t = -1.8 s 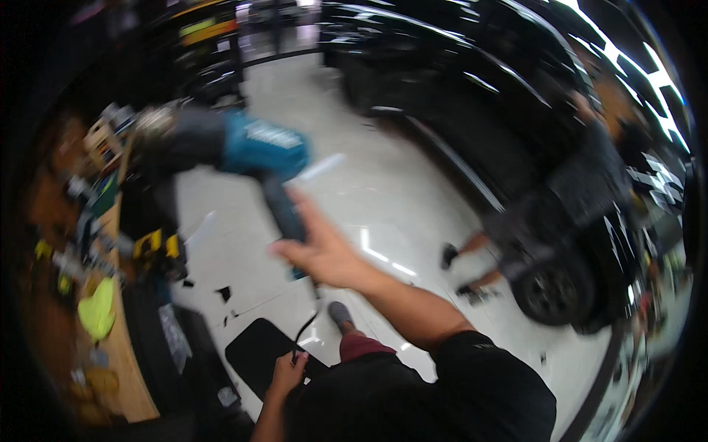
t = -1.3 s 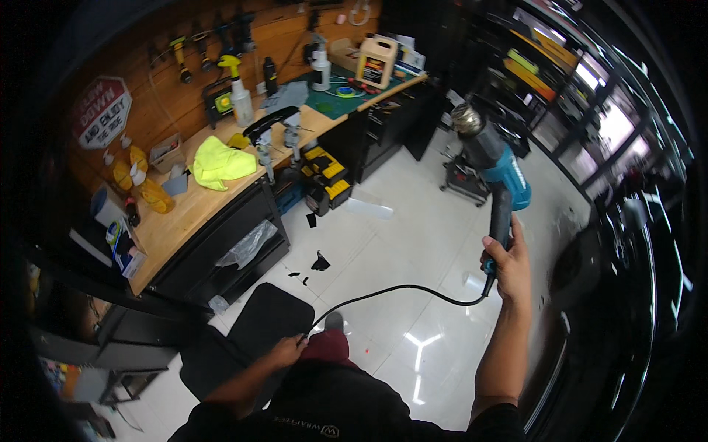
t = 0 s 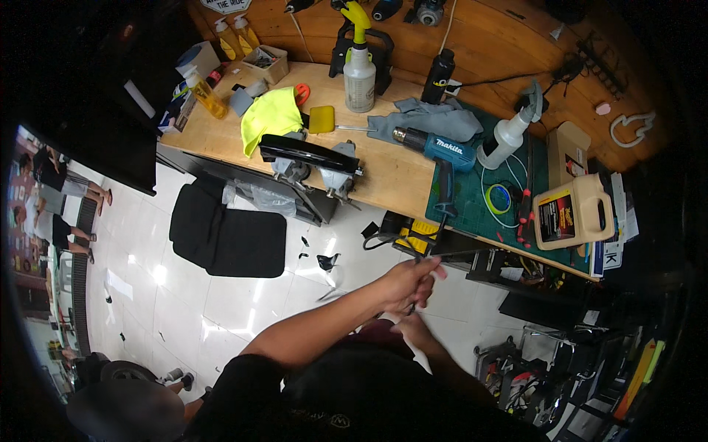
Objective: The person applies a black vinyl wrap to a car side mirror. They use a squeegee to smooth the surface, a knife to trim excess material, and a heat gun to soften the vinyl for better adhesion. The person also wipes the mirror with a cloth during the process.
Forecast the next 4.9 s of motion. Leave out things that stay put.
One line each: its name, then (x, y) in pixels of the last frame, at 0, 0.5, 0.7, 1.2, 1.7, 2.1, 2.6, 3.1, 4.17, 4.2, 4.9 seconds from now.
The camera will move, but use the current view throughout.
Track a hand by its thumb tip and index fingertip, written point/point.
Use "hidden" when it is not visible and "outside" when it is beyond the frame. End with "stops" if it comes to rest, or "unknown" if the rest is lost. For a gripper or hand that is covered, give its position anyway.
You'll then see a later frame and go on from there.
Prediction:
left hand: (436, 258)/(441, 277) (346, 345)/(342, 341) (312, 330)/(306, 329) (394, 357)/(397, 351) (438, 326)/(447, 311) (331, 270)/(328, 260) (334, 276)/(326, 273) (339, 276)/(332, 279) (313, 296)/(310, 296) (311, 296)/(307, 295) (267, 295)/(263, 293)
right hand: (393, 312)/(388, 302) (588, 332)/(579, 337) (597, 349)/(591, 349) (405, 306)/(393, 305) (498, 179)/(500, 163) (471, 103)/(470, 108) (435, 96)/(430, 100) (428, 95)/(432, 99) (422, 93)/(422, 96) (427, 91)/(427, 94) (447, 119)/(447, 117)

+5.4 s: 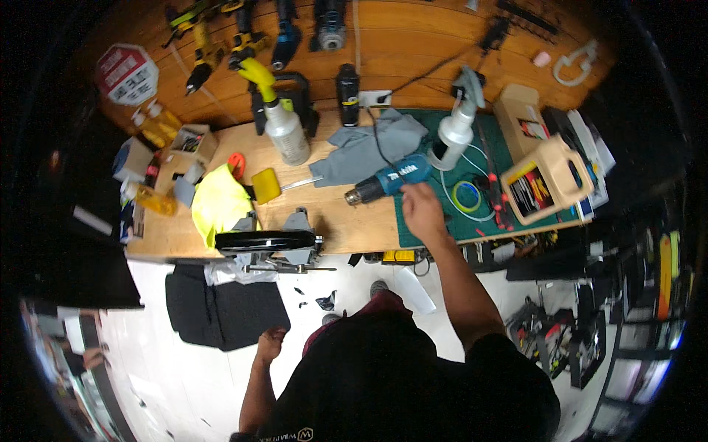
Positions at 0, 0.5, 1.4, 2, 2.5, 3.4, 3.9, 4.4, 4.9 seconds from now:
teal Makita heat gun: (396, 178) (396, 178) (398, 182) (328, 284) (450, 273) (394, 270) (406, 258) (313, 266) (397, 197)
neon yellow microfiber cloth: (219, 203) (219, 203) (219, 203) (219, 203) (219, 203) (219, 203) (234, 204) (147, 247) (253, 278)
left hand: (283, 332)/(283, 333) (317, 354)/(312, 353) (241, 249)/(234, 240) (232, 253)/(229, 248) (246, 232)/(238, 227) (301, 220)/(294, 212) (210, 207)/(207, 204) (102, 256)/(111, 243) (240, 266)/(239, 260)
right hand: (403, 197)/(401, 190) (424, 216)/(429, 202) (434, 210)/(444, 195) (417, 296)/(391, 290) (496, 278)/(459, 250) (467, 305)/(468, 262) (467, 289)/(475, 269) (435, 297)/(440, 249) (422, 233)/(410, 224)

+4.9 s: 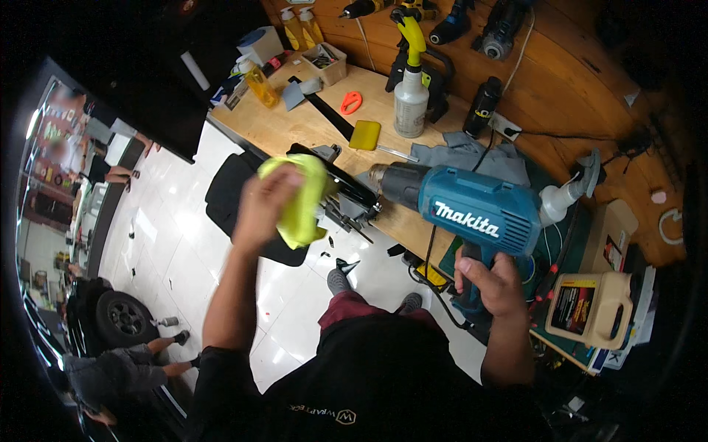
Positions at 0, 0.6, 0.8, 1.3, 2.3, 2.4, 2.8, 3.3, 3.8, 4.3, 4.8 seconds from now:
teal Makita heat gun: (470, 210) (528, 242) (493, 229) (418, 179) (498, 231) (480, 240) (493, 244) (492, 220) (451, 186) (392, 170) (382, 202)
neon yellow microfiber cloth: (301, 197) (323, 168) (302, 149) (258, 241) (271, 269) (262, 276) (299, 232) (263, 283) (339, 319) (293, 318) (282, 262)
left hand: (297, 179)/(301, 174) (337, 189)/(349, 170) (289, 156)/(293, 144) (231, 224)/(238, 224) (225, 257)/(227, 256) (218, 241)/(227, 240) (259, 180)/(255, 191) (255, 258)/(262, 255) (343, 331)/(337, 329) (303, 330)/(303, 333) (274, 260)/(285, 261)
right hand: (467, 264)/(463, 250) (516, 285)/(511, 285) (486, 279)/(481, 267) (409, 235)/(419, 218) (486, 280)/(482, 276) (484, 282)/(480, 279) (479, 294)/(475, 283) (480, 271)/(477, 264) (454, 244)/(456, 221) (397, 219)/(405, 210) (371, 253)/(387, 234)

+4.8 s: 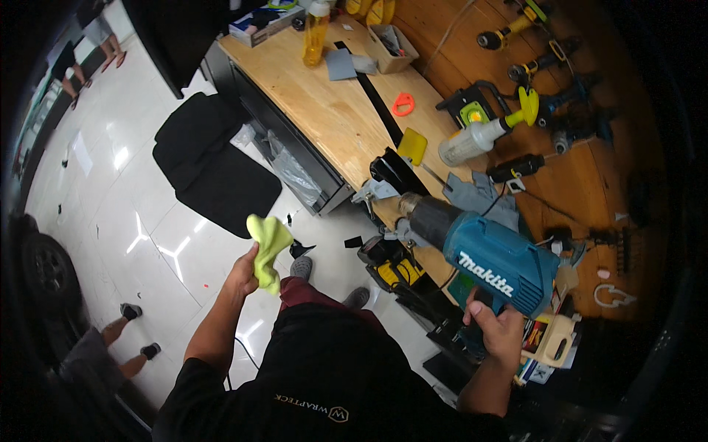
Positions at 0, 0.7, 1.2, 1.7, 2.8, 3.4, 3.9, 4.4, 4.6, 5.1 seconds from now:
teal Makita heat gun: (490, 256) (543, 297) (536, 272) (525, 290) (512, 298) (507, 298) (504, 296) (487, 316) (478, 323) (513, 306)
neon yellow microfiber cloth: (269, 250) (359, 187) (356, 198) (321, 190) (392, 213) (384, 233) (372, 207) (329, 184) (294, 168) (353, 110)
left hand: (261, 247)/(272, 249) (395, 205)/(390, 206) (373, 192)/(368, 196) (360, 206)/(361, 189) (386, 246)/(400, 234) (381, 234)/(389, 224) (370, 193)/(364, 192) (289, 138)/(302, 126) (247, 132)/(261, 120) (363, 113)/(365, 121)
right hand: (477, 298)/(485, 282) (518, 328)/(518, 312) (511, 316)/(514, 294) (501, 328)/(500, 315) (501, 328)/(494, 314) (496, 327)/(490, 320) (491, 325)/(484, 319) (460, 345)/(463, 329) (454, 351)/(459, 332) (495, 341)/(492, 321)

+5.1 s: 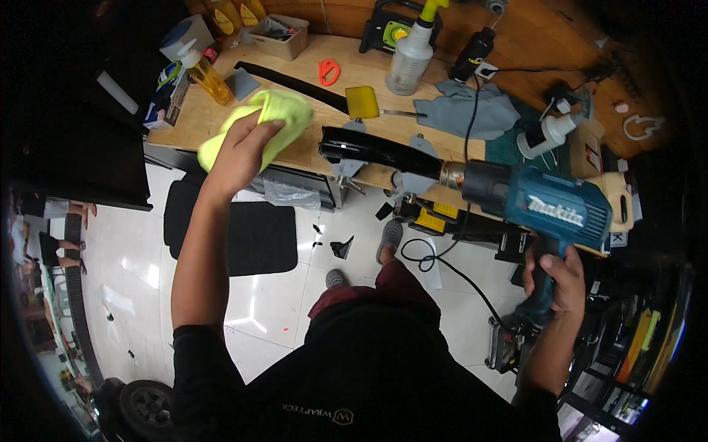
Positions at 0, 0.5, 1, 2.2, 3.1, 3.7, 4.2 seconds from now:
teal Makita heat gun: (548, 206) (492, 130) (519, 137) (512, 244) (459, 307) (484, 191) (462, 145)
neon yellow microfiber cloth: (265, 125) (290, 101) (321, 120) (265, 117) (266, 89) (282, 118) (289, 113)
left hand: (274, 120)/(285, 124) (252, 74)/(267, 76) (331, 143)/(331, 143) (220, 96)/(237, 95) (242, 17)/(258, 21) (264, 97)/(254, 99) (424, 177)/(419, 157)
right hand: (546, 256)/(535, 231) (522, 167)/(507, 158) (541, 171)/(526, 157) (504, 288)/(490, 270) (446, 331)/(434, 316) (498, 229)/(509, 203) (480, 177)/(485, 152)

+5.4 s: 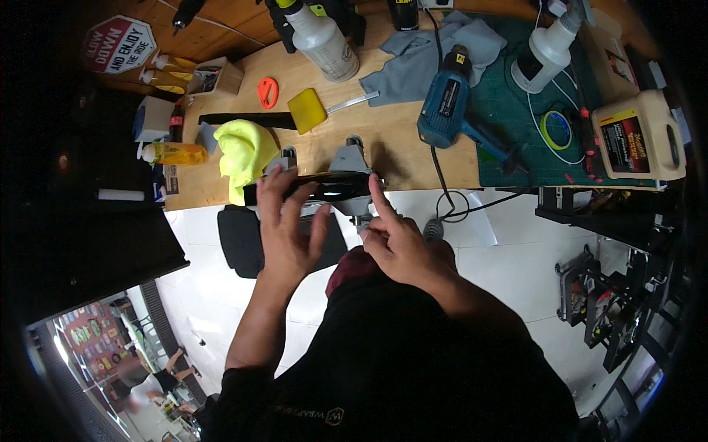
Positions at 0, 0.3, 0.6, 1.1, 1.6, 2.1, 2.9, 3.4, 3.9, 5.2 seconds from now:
yellow squeegee: (308, 110) (308, 110) (308, 110) (306, 110) (327, 83) (398, 202) (394, 209) (388, 211) (418, 191) (356, 156)
left hand: (321, 208)/(313, 186) (356, 199)/(353, 180) (362, 193)/(358, 171) (374, 213)/(376, 181) (346, 218)/(364, 187) (344, 199)/(359, 177) (346, 198)/(367, 177) (345, 195)/(366, 176) (328, 200)/(340, 174) (322, 182)/(333, 182)
right hand: (366, 237)/(378, 174) (370, 237)/(382, 184) (407, 211)/(416, 167) (325, 113)/(330, 96) (328, 84)/(330, 60) (401, 193)/(410, 163) (397, 204)/(412, 175) (394, 206)/(413, 181) (420, 190)/(433, 161) (362, 155)/(347, 145)

